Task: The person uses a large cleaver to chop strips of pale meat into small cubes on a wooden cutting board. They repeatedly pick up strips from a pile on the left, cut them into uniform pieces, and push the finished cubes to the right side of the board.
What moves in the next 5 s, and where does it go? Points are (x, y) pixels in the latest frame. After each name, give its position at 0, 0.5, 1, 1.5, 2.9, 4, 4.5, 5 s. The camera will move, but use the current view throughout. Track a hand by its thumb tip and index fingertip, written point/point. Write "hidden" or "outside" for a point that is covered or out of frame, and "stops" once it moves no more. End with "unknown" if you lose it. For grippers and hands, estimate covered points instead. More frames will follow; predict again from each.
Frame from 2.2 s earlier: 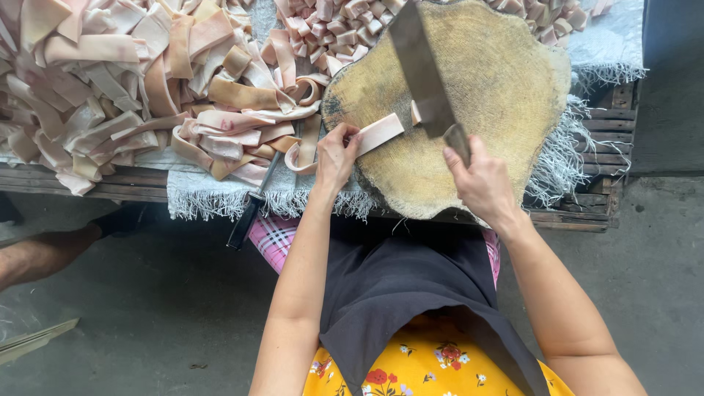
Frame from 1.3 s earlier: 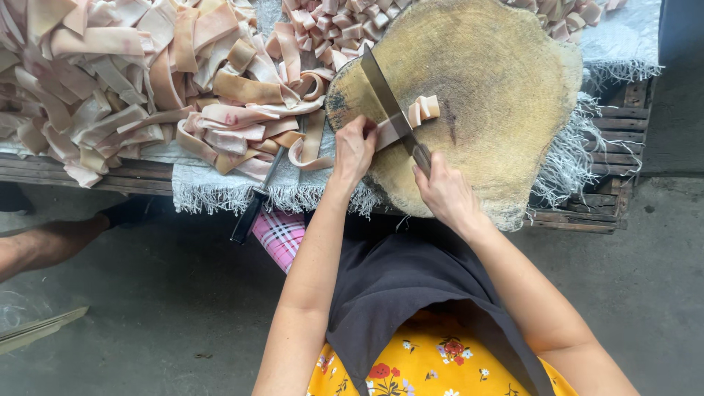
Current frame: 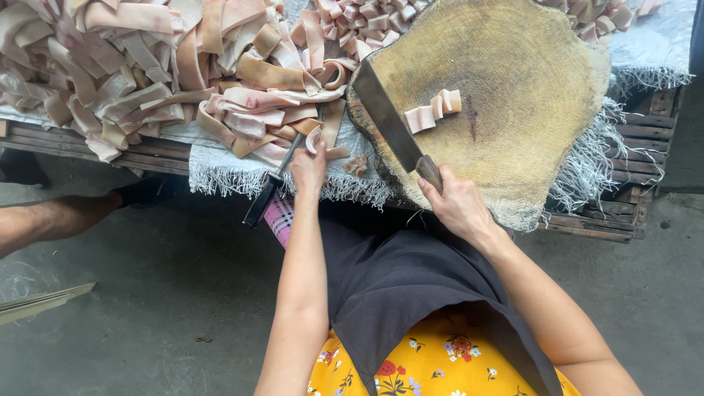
large cleaver: (391, 121) (466, 100) (489, 66) (453, 73) (414, 76) (482, 87) (413, 119) (455, 77)
pale meat strip: (316, 143) (370, 119) (407, 127) (403, 130) (401, 135) hidden hidden hidden
tan and white meat strip: (332, 120) (332, 120) (332, 120) (332, 120) (332, 120) (331, 126) (401, 76) (425, 134)
bunch of small meat cubes: (436, 109) (489, 76) (488, 79) (486, 82) (486, 82) (484, 90) stops
left hand: (322, 141)/(309, 150) (368, 129)/(373, 126) (378, 135)/(374, 134) (378, 139)/(375, 135) (388, 137)/(385, 135) (335, 144)/(325, 143) (363, 109)/(369, 98) (391, 146)/(386, 137)
right hand: (419, 178)/(432, 170) (474, 163)/(493, 166) (486, 150)/(500, 145) (467, 146)/(479, 149) (436, 164)/(449, 150) (488, 154)/(506, 156) (447, 181)/(457, 177) (475, 165)/(489, 156)

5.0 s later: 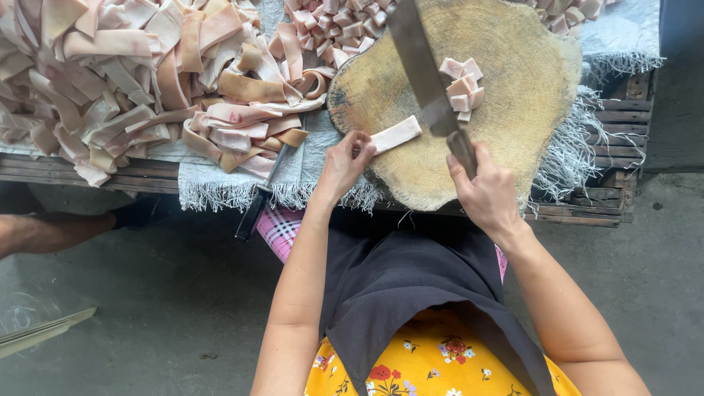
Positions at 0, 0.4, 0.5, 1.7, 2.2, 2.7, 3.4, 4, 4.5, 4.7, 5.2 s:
large cleaver: (424, 77) (394, 105) (403, 92) (383, 103) (375, 129) (452, 96) (437, 91) (422, 81) (412, 94) (432, 62) (408, 80)
tan and white meat strip: (394, 135) (385, 139) (378, 137) (371, 136) hidden hidden hidden hidden hidden hidden hidden
pale meat strip: hidden hidden hidden (275, 131) (283, 127) (250, 121) (391, 125) (388, 130) stops
left hand: (371, 149)/(366, 141) (362, 142)/(359, 139) (361, 140)/(357, 136) (363, 141)/(361, 134) (295, 152)/(297, 129) (258, 128)/(258, 124) (362, 129)/(359, 127) (364, 136)/(360, 132) (366, 134)/(364, 130) (369, 132)/(367, 127) (370, 131)/(371, 125)
right hand: (451, 160)/(465, 151) (424, 166)/(441, 161) (433, 158)/(447, 150) (415, 168)/(427, 164) (413, 184)/(427, 179) (463, 157)/(481, 158) (459, 160)/(474, 153) (446, 151)/(462, 138) (436, 159)/(449, 159) (450, 145)/(465, 138) (435, 156)/(450, 148)

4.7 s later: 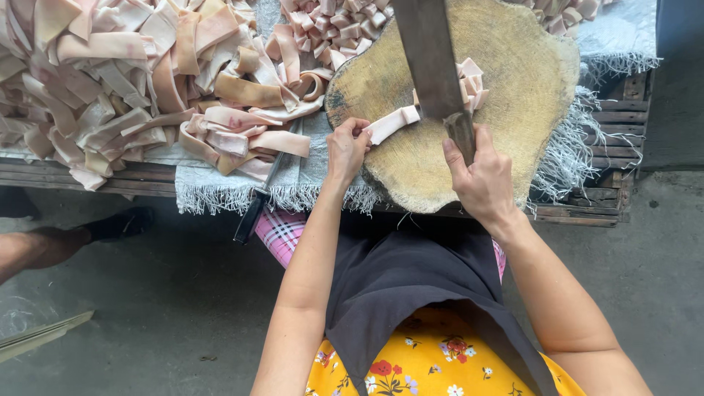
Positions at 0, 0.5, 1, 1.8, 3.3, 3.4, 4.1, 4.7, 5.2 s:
large cleaver: (431, 61) (407, 79) (383, 107) (441, 96) (441, 94) (442, 79) (447, 53) (431, 54) (414, 62)
pale pink meat strip: (282, 142) (282, 142) (282, 142) (263, 136) (394, 120) (393, 120) (388, 122) (383, 125) (380, 127)
left hand: (368, 131)/(367, 125) (369, 129)/(370, 123) (370, 127)/(367, 125) (281, 129)/(276, 122) (368, 128)/(362, 125) stops
right hand: (449, 145)/(464, 137) (434, 155)/(449, 147) (416, 166)/(432, 162) (458, 158)/(471, 162) (458, 158)/(474, 151) (461, 154)/(476, 147) (454, 137)/(465, 131) (439, 139)/(450, 136) (436, 146)/(450, 137)

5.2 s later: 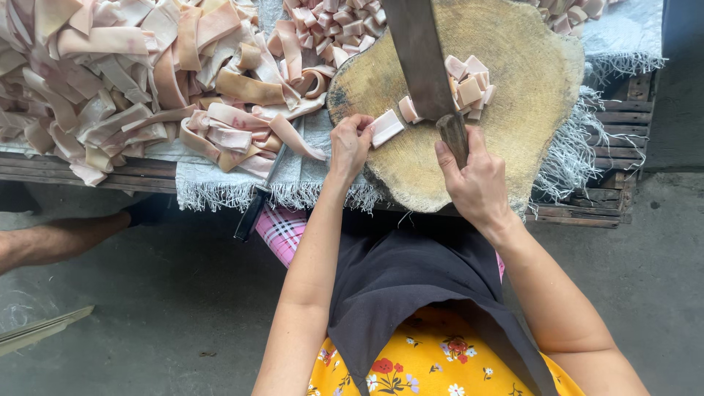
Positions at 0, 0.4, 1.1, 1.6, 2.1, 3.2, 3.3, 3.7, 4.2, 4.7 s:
large cleaver: (420, 64) (396, 100) (402, 97) (386, 120) (435, 98) (466, 52) (437, 55) (414, 61) (392, 95) (386, 99)
pink-streaked meat strip: (292, 136) (292, 136) (292, 136) (291, 135) (383, 118) (378, 125) (377, 125) (368, 131) (371, 129) (379, 131)
left hand: (370, 127)/(369, 122) (371, 126)/(370, 122) (366, 129)/(361, 114) (313, 146)/(293, 143) (365, 129)/(360, 122) (350, 134)/(347, 130) (349, 135)/(345, 130) (347, 135)/(344, 131) (357, 133)/(351, 130) (369, 130)/(365, 125)
right hand: (441, 148)/(455, 139) (424, 164)/(439, 160) (431, 158)/(437, 162) (422, 180)/(434, 172) (452, 163)/(466, 162) (464, 137)/(477, 128) (446, 138)/(459, 125) (445, 140)/(459, 132) (424, 156)/(439, 148) (415, 163)/(432, 155)

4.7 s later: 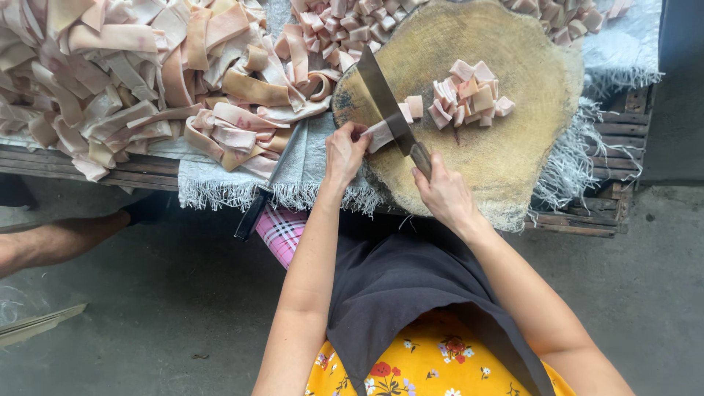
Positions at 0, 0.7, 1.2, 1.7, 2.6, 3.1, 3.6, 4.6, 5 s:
large cleaver: (386, 102) (382, 103) (362, 126) (453, 101) (454, 101) (430, 62) (439, 81) (402, 73) (466, 59)
thick white meat strip: (301, 110) (301, 110) (298, 109) (267, 99) (409, 132) (362, 125) (371, 137) (380, 135) (379, 137)
bunch of small meat cubes: (469, 93) (469, 93) (469, 93) (483, 90) stops
left hand: (368, 133)/(364, 128) (372, 132)/(367, 129) (316, 121)/(310, 109) (274, 94)/(274, 94) (381, 140)/(364, 134) (332, 118)/(322, 107) (343, 141)/(337, 134) (362, 143)/(351, 139) (367, 141)/(359, 135)
right hand: (414, 166)/(431, 158) (414, 170)/(427, 166) (404, 190)/(416, 180) (465, 167)/(481, 167) (462, 169)/(480, 163) (444, 154)/(459, 141) (456, 148)/(472, 141) (427, 160)/(441, 152) (463, 145)/(477, 142)

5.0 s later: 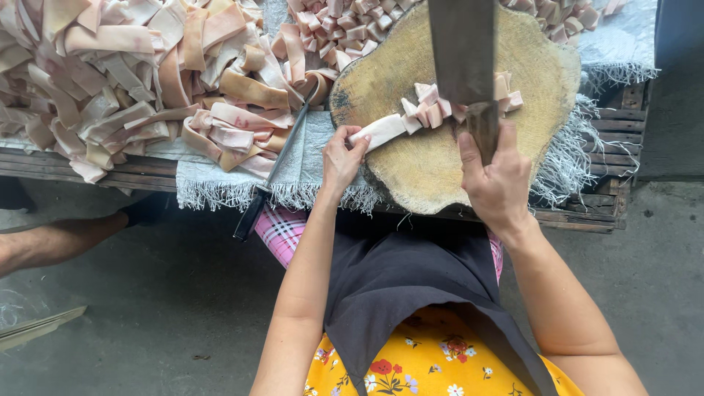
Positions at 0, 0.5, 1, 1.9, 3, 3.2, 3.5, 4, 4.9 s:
large cleaver: (465, 55) (422, 66) (403, 99) (425, 66) (410, 87) (484, 74) (451, 65) (452, 94) (462, 93)
thick white meat strip: (378, 132) (377, 134) (378, 136) (388, 133) (375, 133) (395, 117) hidden hidden hidden
wide tan-skinned meat strip: (253, 89) (253, 89) (253, 89) (253, 89) (253, 89) (253, 89) (253, 89) (244, 89) (393, 133)
bunch of small meat cubes: (473, 97) (473, 97) (473, 97) (473, 97) (473, 97) (473, 97) (473, 97) (487, 80) (501, 85)
left hand: (367, 138)/(359, 131) (368, 137)/(360, 130) (370, 136)/(363, 129) (380, 132)/(372, 124) (383, 135)/(372, 125) (393, 128)/(386, 109) (324, 115)/(319, 102) (295, 99)/(261, 84) (367, 139)/(366, 132)
right hand: (462, 140)/(476, 138) (449, 154)/(464, 144) (431, 163)/(445, 155) (434, 159)/(451, 148) (445, 147)/(445, 153) (488, 133)/(483, 138) (461, 155)/(465, 156) (470, 161)/(486, 161) (473, 162)/(484, 164)

